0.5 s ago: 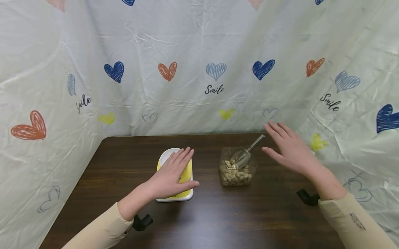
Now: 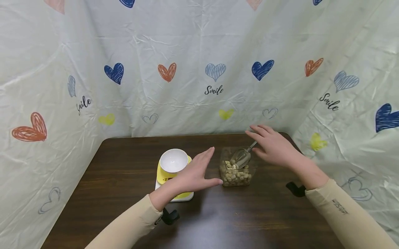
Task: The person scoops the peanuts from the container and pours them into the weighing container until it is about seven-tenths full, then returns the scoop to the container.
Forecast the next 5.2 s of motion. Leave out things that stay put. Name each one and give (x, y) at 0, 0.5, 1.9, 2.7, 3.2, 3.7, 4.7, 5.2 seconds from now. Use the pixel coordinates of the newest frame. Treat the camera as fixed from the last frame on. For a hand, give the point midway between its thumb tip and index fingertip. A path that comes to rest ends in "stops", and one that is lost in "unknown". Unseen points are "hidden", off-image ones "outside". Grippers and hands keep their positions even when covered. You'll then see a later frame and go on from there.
metal scoop: (245, 156) (246, 156) (243, 155) (242, 158) (239, 162) (240, 159) (241, 157) (241, 156)
left hand: (223, 164) (229, 160) (235, 158) stops
right hand: (255, 141) (253, 145) (256, 148) (251, 156) (249, 160) (253, 156) (253, 154) (253, 152)

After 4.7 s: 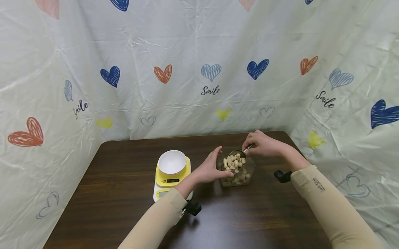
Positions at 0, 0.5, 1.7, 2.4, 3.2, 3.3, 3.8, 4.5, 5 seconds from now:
metal scoop: (239, 156) (239, 155) (242, 155) (244, 152) (248, 150) (248, 150) (245, 148) (223, 144) (202, 145)
scoopful of peanuts: (234, 162) (234, 161) (235, 160) (236, 157) (240, 154) (240, 154) (237, 151) (214, 147) (193, 148)
left hand: (233, 159) (233, 159) (233, 159) (233, 159) (232, 159) (232, 159) (224, 158) (175, 154) (172, 161)
right hand: (250, 153) (250, 151) (255, 151) (258, 147) (263, 146) (263, 147) (262, 146) (240, 143) (220, 144)

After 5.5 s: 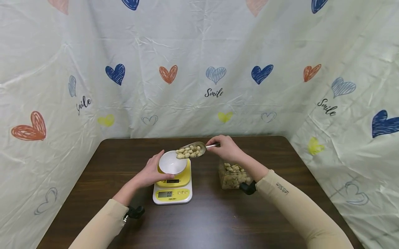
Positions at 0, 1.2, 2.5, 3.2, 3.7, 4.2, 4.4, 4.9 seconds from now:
metal scoop: (196, 149) (193, 147) (235, 141) (244, 153) (243, 155) (243, 158) (241, 159) (238, 162)
scoopful of peanuts: (189, 151) (175, 166) stops
left hand: (174, 163) (174, 164) (196, 159) (224, 163) (231, 162) stops
right hand: (212, 148) (207, 144) (253, 140) (260, 148) (258, 151) (256, 152) (252, 155) (248, 156)

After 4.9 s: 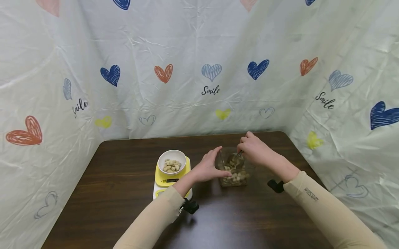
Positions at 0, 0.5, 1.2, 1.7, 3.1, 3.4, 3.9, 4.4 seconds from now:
metal scoop: (236, 159) (237, 159) (238, 157) (240, 155) (242, 156) stops
right hand: (246, 153) (247, 154) (250, 152) (253, 151) (255, 152) (256, 152) (256, 153) (259, 150)

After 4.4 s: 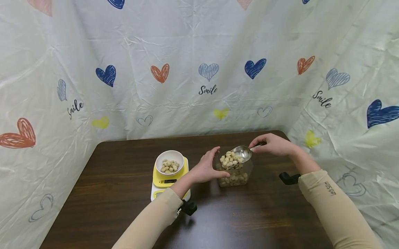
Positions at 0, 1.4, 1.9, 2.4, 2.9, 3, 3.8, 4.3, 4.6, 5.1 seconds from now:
metal scoop: (241, 154) (244, 150) (234, 148) (215, 145) (198, 148) (195, 148) (188, 148) (191, 146) (200, 143) (224, 138)
scoopful of peanuts: (231, 159) (232, 153) (222, 150) (204, 148) (187, 151) (185, 152) (175, 158) (170, 165) stops
left hand: (230, 160) (221, 157) (192, 155) (170, 160) (170, 163) (170, 163) (171, 164) (170, 163) (169, 158) (188, 157)
right hand: (256, 150) (260, 147) (250, 145) (232, 144) (213, 145) (211, 146) (202, 143) (206, 141) (216, 139) (242, 136)

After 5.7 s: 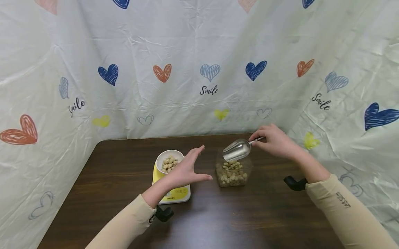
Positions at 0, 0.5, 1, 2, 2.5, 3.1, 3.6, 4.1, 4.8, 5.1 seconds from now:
metal scoop: (240, 149) (240, 154) (238, 156) (235, 160) (234, 160) (236, 158) (237, 156) (239, 158) (240, 157) (242, 154)
left hand: (214, 161) (225, 162) (229, 160) stops
right hand: (256, 142) (254, 149) (251, 150) (246, 154) (245, 154) (250, 152) (252, 151) (255, 154) (256, 152) (258, 150)

